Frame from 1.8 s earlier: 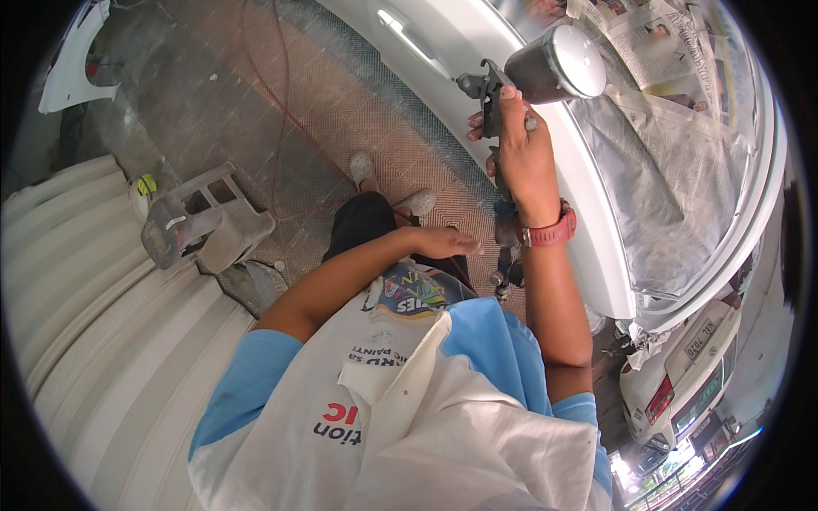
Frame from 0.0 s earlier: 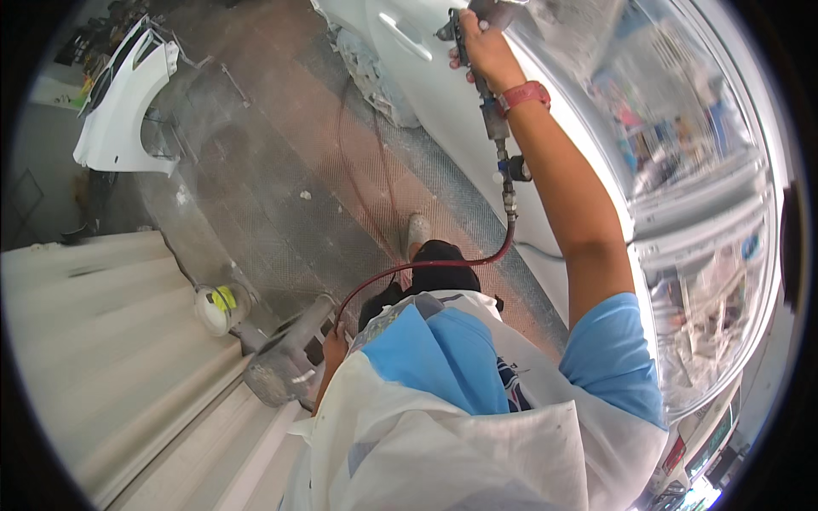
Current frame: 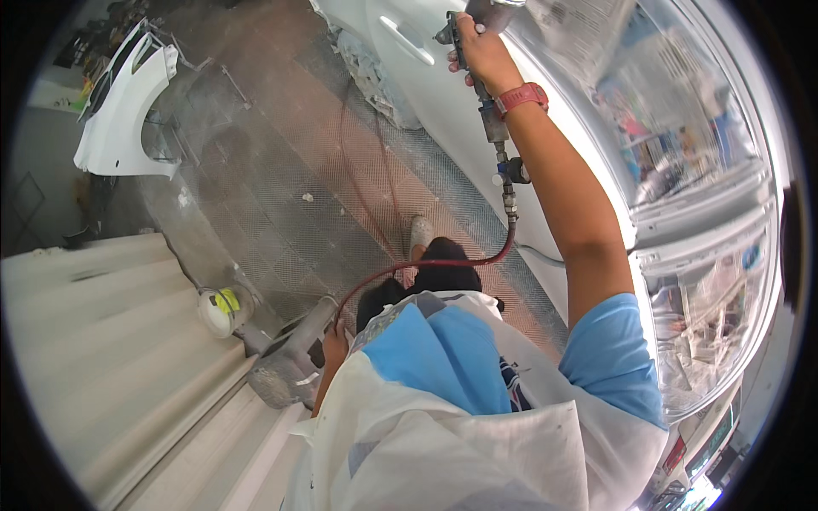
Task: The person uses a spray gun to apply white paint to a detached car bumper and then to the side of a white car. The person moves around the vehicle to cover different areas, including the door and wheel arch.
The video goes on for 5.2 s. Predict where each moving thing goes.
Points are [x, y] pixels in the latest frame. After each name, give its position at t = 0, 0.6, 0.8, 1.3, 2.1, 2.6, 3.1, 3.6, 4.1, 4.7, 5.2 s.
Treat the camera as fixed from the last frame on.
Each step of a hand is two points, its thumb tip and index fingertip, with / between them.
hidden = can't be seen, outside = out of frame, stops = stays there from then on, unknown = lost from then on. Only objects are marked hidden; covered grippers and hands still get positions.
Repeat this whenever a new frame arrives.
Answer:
paint spray gun with cup: [468, 38] [455, 16] [449, 21] [424, 34] outside outside [398, 12] outside outside [325, 14] [285, 43]
red air hose: [415, 263] [353, 157] [317, 133] [289, 121] [291, 58] [298, 52] [298, 50] [289, 47] [284, 44] [279, 64] [240, 26]
left hand: [341, 319]/[338, 324] [306, 189]/[301, 197] [294, 155]/[287, 161] [259, 99]/[255, 104] [285, 45]/[277, 52] [289, 44]/[284, 51] [289, 41]/[282, 48] [290, 42]/[286, 49] [291, 44]/[290, 51] [290, 50]/[298, 52] [273, 58]/outside
right hand: [458, 10]/[453, 41] [445, 4]/[443, 36] [441, 8]/[440, 40] [423, 12]/[419, 39] outside/[371, 8] outside/[383, 11] outside/[394, 26] outside/[408, 5] outside [315, 6]/[311, 28] [262, 65]/[276, 64]

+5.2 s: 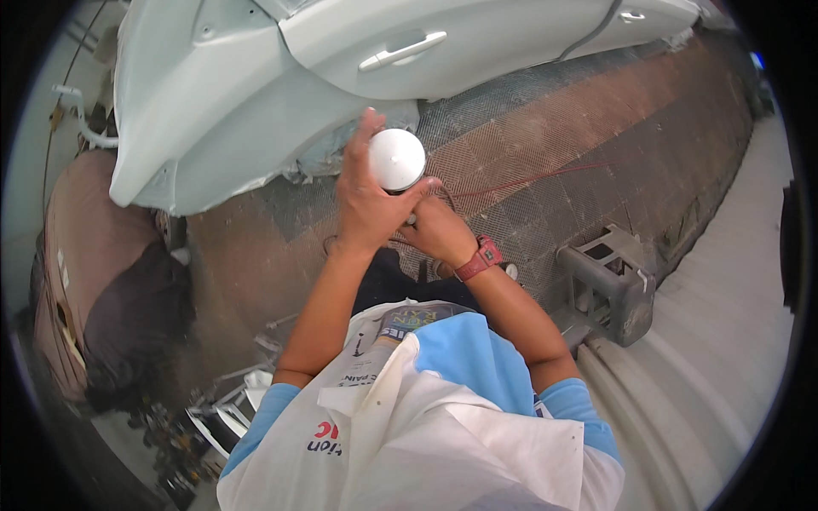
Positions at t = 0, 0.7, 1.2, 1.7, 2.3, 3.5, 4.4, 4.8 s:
paint spray gun with cup: [399, 172] [427, 172] [465, 131] [463, 126] [431, 116] [446, 116] [456, 104] [474, 102]
red air hose: [327, 243] [357, 219] [389, 186] [362, 193] [358, 210] [365, 215] [372, 205] [377, 208]
left hand: [437, 183]/[362, 108] [390, 186]/[368, 165] [387, 203]/[379, 180] [365, 201]/[355, 194] [349, 234]/[344, 229] [360, 231]/[356, 226] [372, 223]/[365, 216] [374, 223]/[369, 217]
right hand: [396, 224]/[396, 206] [444, 208]/[425, 171] [482, 156]/[461, 110] [479, 137]/[453, 116] [447, 125]/[421, 106] [460, 122]/[434, 109] [455, 115]/[443, 97] [483, 111]/[464, 96]

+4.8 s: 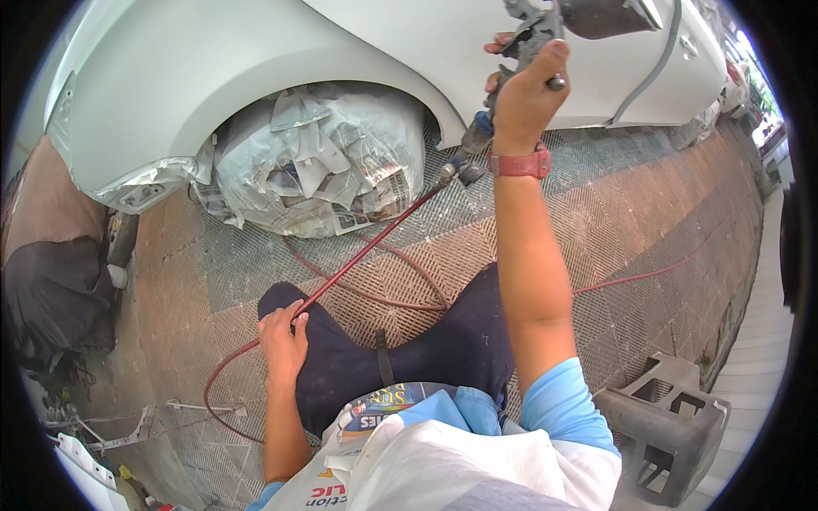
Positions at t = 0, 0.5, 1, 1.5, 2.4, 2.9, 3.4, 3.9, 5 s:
paint spray gun with cup: [539, 33] [561, 42] [490, 15] [398, 21] [402, 4] [405, 5] [415, 34] [361, 50] [350, 19]
red air hose: [317, 294] [324, 289] [321, 259] [319, 232] [338, 234] [341, 235] [343, 235] [345, 236] [342, 245]
left hand: [304, 318]/[300, 305] [301, 304]/[300, 293] [293, 270]/[292, 261] [319, 245]/[309, 236] [336, 241]/[331, 236] [336, 242]/[332, 237] unknown
right hand: [562, 41]/[515, 33] [608, 45]/[539, 27] [502, 13]/[471, 18] [367, 40]/[416, 6] [372, 15]/outside [377, 18]/outside [397, 41]/[421, 31] [350, 57]/[368, 49] outside/[361, 17]

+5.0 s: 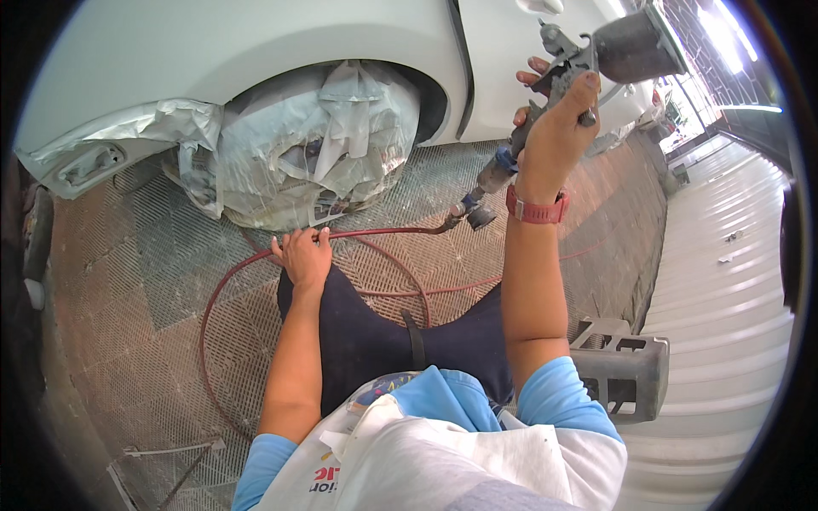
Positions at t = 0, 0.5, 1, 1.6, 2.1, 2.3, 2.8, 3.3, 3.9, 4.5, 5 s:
paint spray gun with cup: [570, 72] [595, 128] [495, 213] [476, 226] [485, 230] [490, 222] [478, 226] [479, 233] [514, 199] [517, 204] [543, 183]
red air hose: [340, 234] [347, 244] [236, 290] [296, 303] [402, 297] [420, 304] [389, 332] [385, 352] [393, 314] [360, 317] [415, 314]
left hand: [324, 230]/[314, 235] [333, 243]/[316, 242] [356, 239]/[346, 228] [504, 228]/[509, 167] [561, 235]/[562, 180] [626, 258]/[633, 214] [661, 272]/[666, 269] [643, 279]/[645, 291] [489, 235]/[483, 235] [498, 241]/[498, 246] [486, 270]/[473, 301]
right hand: [598, 72]/[554, 63] [622, 138]/[581, 108] [508, 222]/[484, 212] [451, 261]/[440, 249] [479, 241]/[476, 226] [490, 230]/[480, 220] [476, 238]/[458, 242] [490, 245]/[466, 249] [530, 197]/[502, 193] [533, 198]/[509, 196] [558, 179]/[538, 174]

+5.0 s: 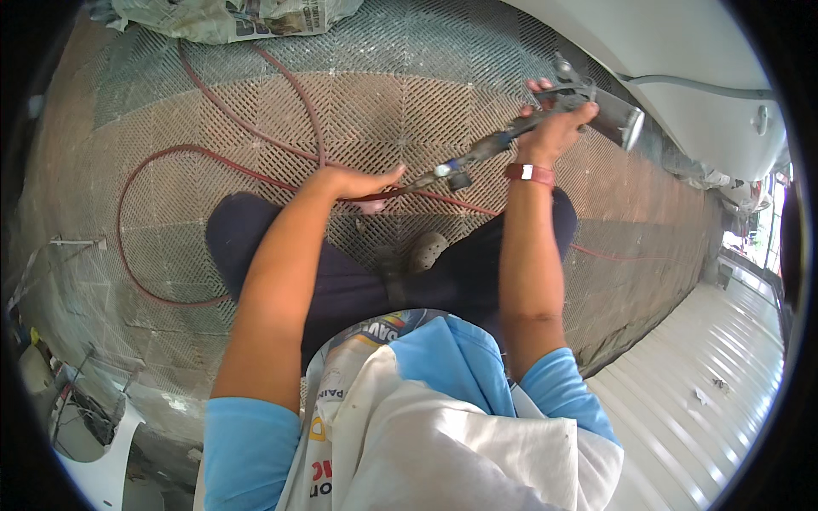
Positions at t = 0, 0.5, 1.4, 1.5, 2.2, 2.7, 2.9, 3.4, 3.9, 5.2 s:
paint spray gun with cup: [567, 100] [549, 89] [609, 126] [612, 127] [514, 58] [568, 74] [615, 107] [653, 128] [535, 46] [633, 69]
red air hose: [275, 180] [253, 176] [336, 150] [339, 150] [282, 124] [312, 128] [338, 133] [339, 126] [309, 124] [313, 106]
left hand: [405, 172]/[379, 206] [230, 180]/[207, 176] [322, 160]/[311, 144] [324, 161]/[313, 143] [248, 117]/[235, 104] [294, 123]/[287, 115] [321, 130]/[313, 124] [315, 124]/[307, 116] [289, 115]/[283, 109] [287, 102]/[278, 95]
right hand: [595, 107]/[567, 84] [568, 89]/[539, 76] [622, 125]/[599, 115] [627, 128]/[606, 117] [529, 66]/[492, 61] [582, 80]/[546, 79] [630, 113]/[603, 105] [668, 129]/[644, 118] [559, 50]/[510, 55] [649, 84]/[610, 73]

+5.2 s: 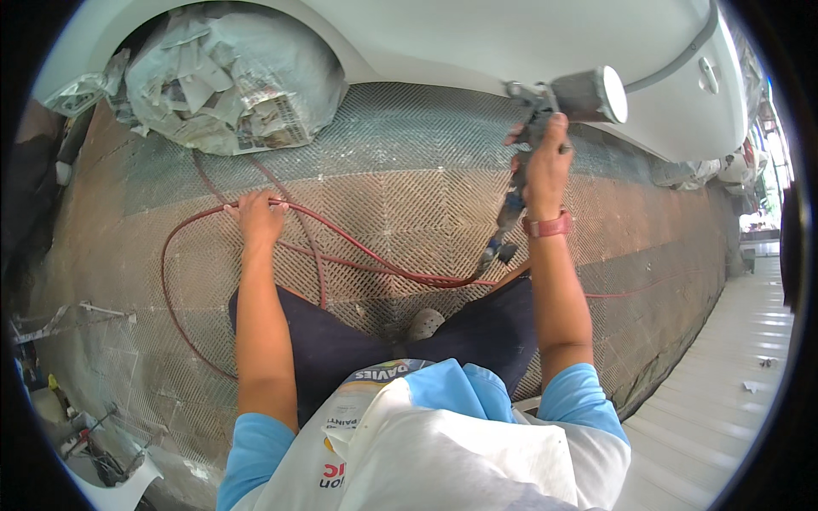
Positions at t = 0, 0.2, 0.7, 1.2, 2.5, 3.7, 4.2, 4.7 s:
paint spray gun with cup: [542, 107] [435, 95] [578, 108] [675, 144] [638, 84] outside outside [723, 123]
red air hose: [304, 210] [288, 211] [315, 210] [355, 235] [312, 270] [219, 293] [270, 283] [352, 273]
left hand: [283, 208]/[275, 202] [269, 210]/[261, 204] [295, 211]/[286, 203] [329, 243]/[313, 234] [285, 282]/[267, 278] [189, 320]/[178, 321] [244, 300]/[229, 300] [336, 284]/[318, 279]
right hand: [558, 114]/[524, 121] [443, 99]/[417, 115] [597, 112]/[559, 119] [688, 140]/[666, 133] [657, 85]/[620, 84] outside outside [737, 122]/[712, 112]

